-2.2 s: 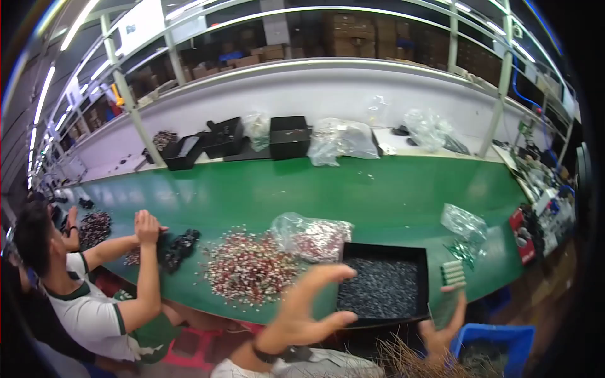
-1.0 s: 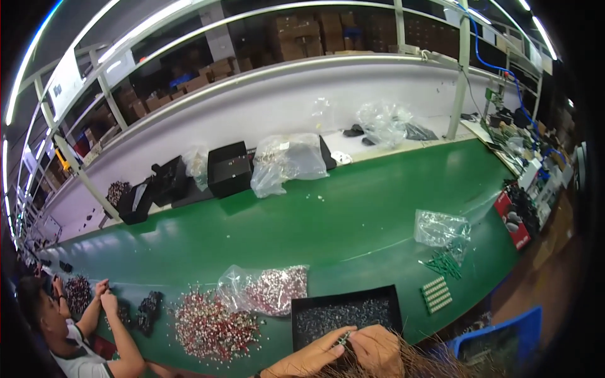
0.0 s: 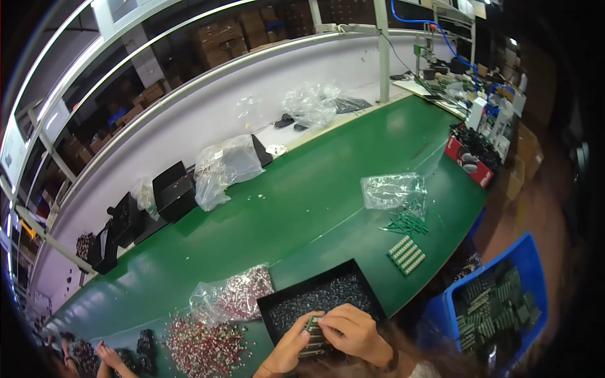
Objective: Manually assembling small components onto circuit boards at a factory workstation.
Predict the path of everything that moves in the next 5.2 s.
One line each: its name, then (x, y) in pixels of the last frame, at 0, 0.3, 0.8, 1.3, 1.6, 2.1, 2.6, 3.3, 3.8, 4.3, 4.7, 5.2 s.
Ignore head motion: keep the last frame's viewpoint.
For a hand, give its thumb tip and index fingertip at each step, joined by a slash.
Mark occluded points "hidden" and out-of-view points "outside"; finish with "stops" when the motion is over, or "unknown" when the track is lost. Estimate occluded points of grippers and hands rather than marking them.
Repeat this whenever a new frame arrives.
green circuit board panel: (313, 336) (315, 333) (307, 334) (303, 334) (289, 320) (311, 336) (292, 335) (270, 333) (294, 328) (289, 337) (306, 339) (297, 333)
left hand: (305, 328)/(318, 314) (304, 324)/(316, 310) (292, 325)/(306, 311) (282, 325)/(301, 310) (311, 345)/(307, 313) (313, 356)/(321, 331) (299, 354)/(298, 331) (287, 357)/(274, 340) (295, 354)/(283, 331) (251, 331)/(280, 305) (276, 336)/(299, 313) (277, 335)/(288, 310)
right hand: (323, 324)/(324, 321) (329, 321)/(330, 313) (323, 321)/(323, 314) (321, 324)/(320, 313) (352, 314)/(353, 309) (349, 317)/(351, 312) (347, 319)/(350, 315) (349, 317)/(353, 314) (345, 321)/(348, 317) (344, 323)/(348, 322) (332, 326)/(330, 315) (332, 324)/(333, 318)

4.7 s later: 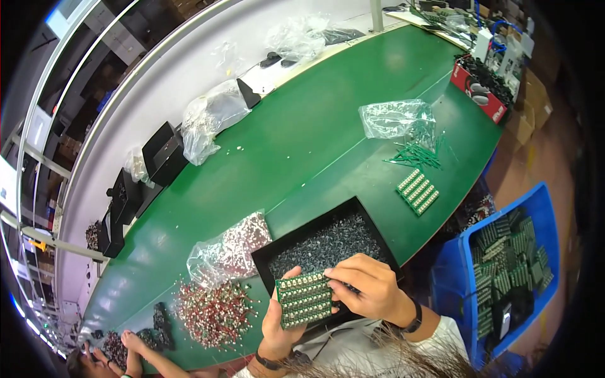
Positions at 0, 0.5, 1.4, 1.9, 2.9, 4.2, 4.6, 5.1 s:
green circuit board panel: (304, 299) (296, 292) (304, 297) (301, 299) (296, 294) (301, 290) (297, 289) (293, 289)
left hand: (269, 299)/(297, 266) (271, 297)/(284, 264) (274, 300)/(290, 267) (281, 297)/(293, 268) (280, 293)/(292, 261) (277, 289)/(295, 261) (270, 286)/(289, 260) (264, 286)/(285, 260)
right hand: (333, 282)/(329, 269) (335, 278)/(335, 271) (321, 284)/(317, 280) (306, 292)/(301, 290) (303, 288)/(298, 282) (303, 298)/(298, 295) (311, 292)/(308, 289) (319, 292)/(315, 286)

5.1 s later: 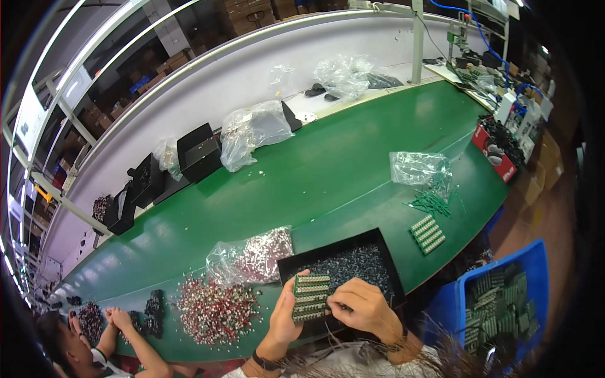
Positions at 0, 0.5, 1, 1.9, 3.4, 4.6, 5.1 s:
green circuit board panel: (311, 298) (310, 299) (315, 302) (309, 298) (305, 294) (323, 294) (313, 294)
left hand: (287, 290)/(307, 272) (286, 290)/(307, 272) (288, 292)/(310, 275) (281, 289)/(300, 271) (281, 289)/(296, 268) (302, 295)/(316, 273) (292, 289)/(305, 269)
right hand: (332, 304)/(332, 297) (337, 305)/(336, 301) (333, 306)/(331, 303) (334, 308)/(332, 303) (332, 309)/(331, 303) (324, 319)/(318, 312) (335, 308)/(332, 304)

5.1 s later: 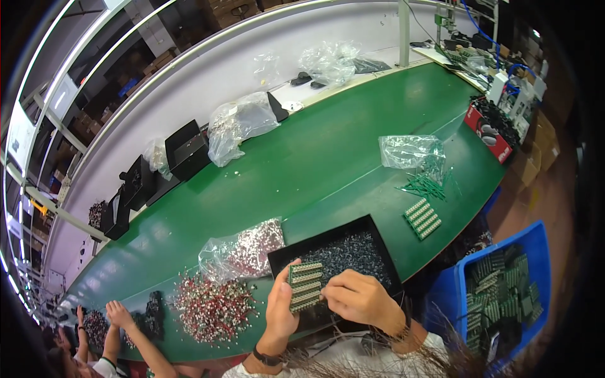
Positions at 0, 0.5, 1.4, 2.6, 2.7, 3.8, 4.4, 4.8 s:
green circuit board panel: (305, 286) (308, 283) (303, 284) (302, 286) (302, 286) (293, 285) (298, 285) (324, 291)
left hand: (284, 282)/(297, 261) (285, 282)/(299, 261) (279, 280)/(294, 259) (272, 283)/(291, 260) (273, 283)/(291, 260) (268, 282)/(284, 259) (274, 286)/(287, 261) (337, 314)/(314, 282)
right hand: (329, 300)/(326, 296) (309, 316)/(302, 309) (319, 312)/(315, 305) (320, 307)/(318, 302) (320, 307)/(318, 301) (329, 303)/(330, 298) (330, 298)/(330, 290) (344, 302)/(339, 266)

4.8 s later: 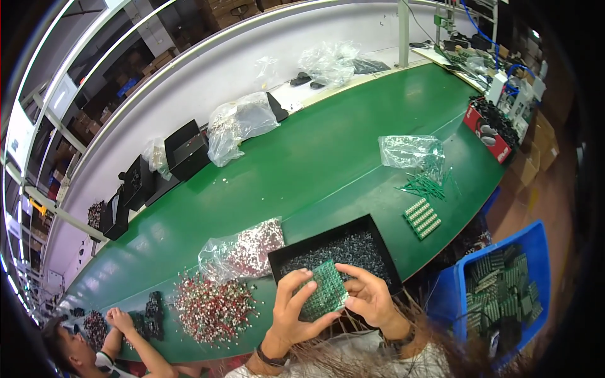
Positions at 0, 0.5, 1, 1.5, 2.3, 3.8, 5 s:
green circuit board panel: (323, 290) (305, 288) (307, 291) (312, 290) (311, 289) (313, 288) (320, 258)
left hand: (337, 313)/(314, 280) (290, 290)/(303, 259) (311, 295)/(309, 268) (317, 298)/(315, 270) (316, 299)/(313, 270) (314, 302)/(315, 268) (317, 274)/(331, 232)
right hand: (344, 301)/(338, 265) (336, 297)/(328, 266) (328, 288)/(325, 272) (329, 290)/(326, 280) (327, 299)/(324, 289) (323, 308)/(315, 293) (330, 257)/(318, 244)

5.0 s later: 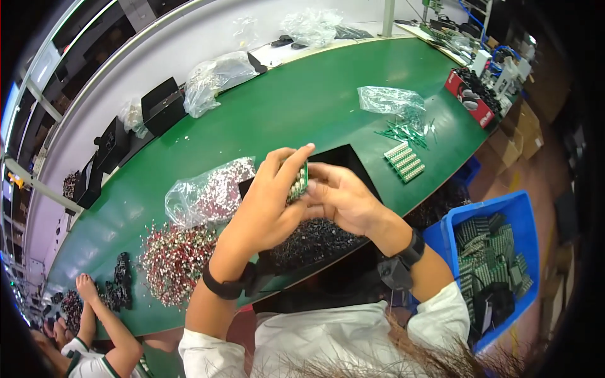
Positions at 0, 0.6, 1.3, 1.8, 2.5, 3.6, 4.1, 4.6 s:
green circuit board panel: (298, 181) (326, 184) (312, 183) (317, 180) (271, 192) (290, 197) (292, 198) (291, 203)
left hand: (294, 200)/(310, 146) (324, 205)/(342, 160) (301, 205)/(326, 156) (310, 204)/(332, 155) (259, 186)/(281, 151) (260, 168)/(302, 162) (264, 168)/(307, 167) (268, 171)/(314, 173)
right hand: (309, 179)/(294, 171) (324, 176)/(313, 171) (317, 166)/(302, 165) (321, 170)/(309, 167) (314, 190)/(307, 178) (314, 173)/(308, 167) (313, 180)/(309, 172) (302, 186)/(302, 182)

